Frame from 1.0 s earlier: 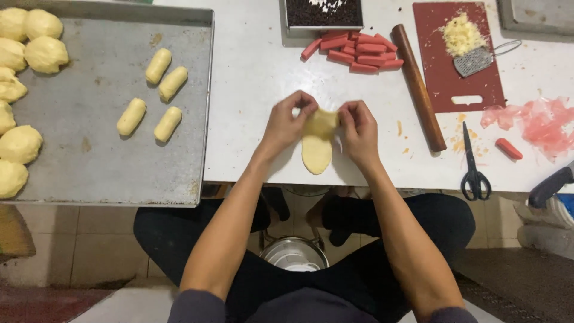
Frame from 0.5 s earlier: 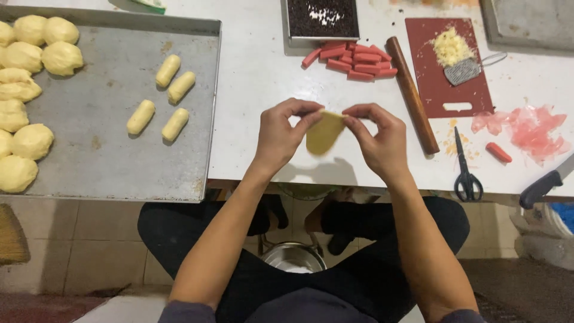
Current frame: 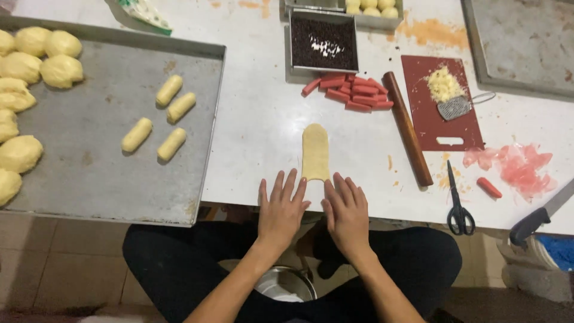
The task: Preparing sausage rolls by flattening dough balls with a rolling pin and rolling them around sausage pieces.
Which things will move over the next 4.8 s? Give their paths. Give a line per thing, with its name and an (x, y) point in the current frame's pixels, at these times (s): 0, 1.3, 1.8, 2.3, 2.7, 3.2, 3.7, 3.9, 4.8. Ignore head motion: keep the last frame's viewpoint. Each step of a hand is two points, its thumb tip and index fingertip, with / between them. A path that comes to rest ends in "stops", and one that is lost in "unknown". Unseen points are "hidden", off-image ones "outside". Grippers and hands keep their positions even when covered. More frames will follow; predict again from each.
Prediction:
left hand: (308, 200)/(304, 182) (302, 151)/(301, 149) (315, 127)/(313, 126) (309, 169)/(303, 147) (311, 196)/(307, 170) (307, 195)/(299, 180) (313, 132)/(310, 128) (313, 127)/(311, 125) (314, 96)/(313, 94)
right hand: (325, 199)/(326, 183) (341, 155)/(341, 152) (325, 127)/(327, 124) (327, 167)/(328, 146) (322, 193)/(323, 164) (329, 197)/(323, 178) (322, 132)/(324, 128) (329, 128)/(333, 124) (350, 120)/(342, 118)

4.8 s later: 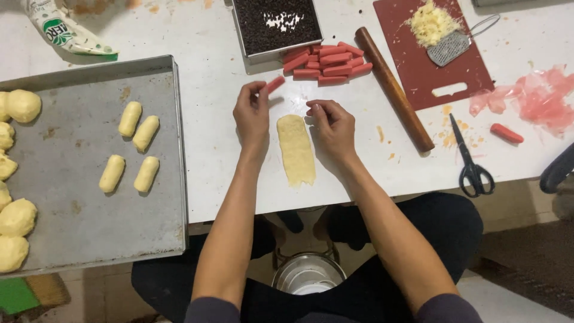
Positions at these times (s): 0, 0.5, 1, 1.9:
pink-red sausage piece: (273, 86) (293, 116) (285, 118) (291, 116)
left hand: (267, 88)/(267, 85) (286, 111)/(289, 108) (275, 122)/(273, 115) (279, 129)/(282, 122)
right hand: (314, 105)/(305, 104) (296, 116)/(292, 108) (293, 119)/(290, 107) (293, 127)/(288, 120)

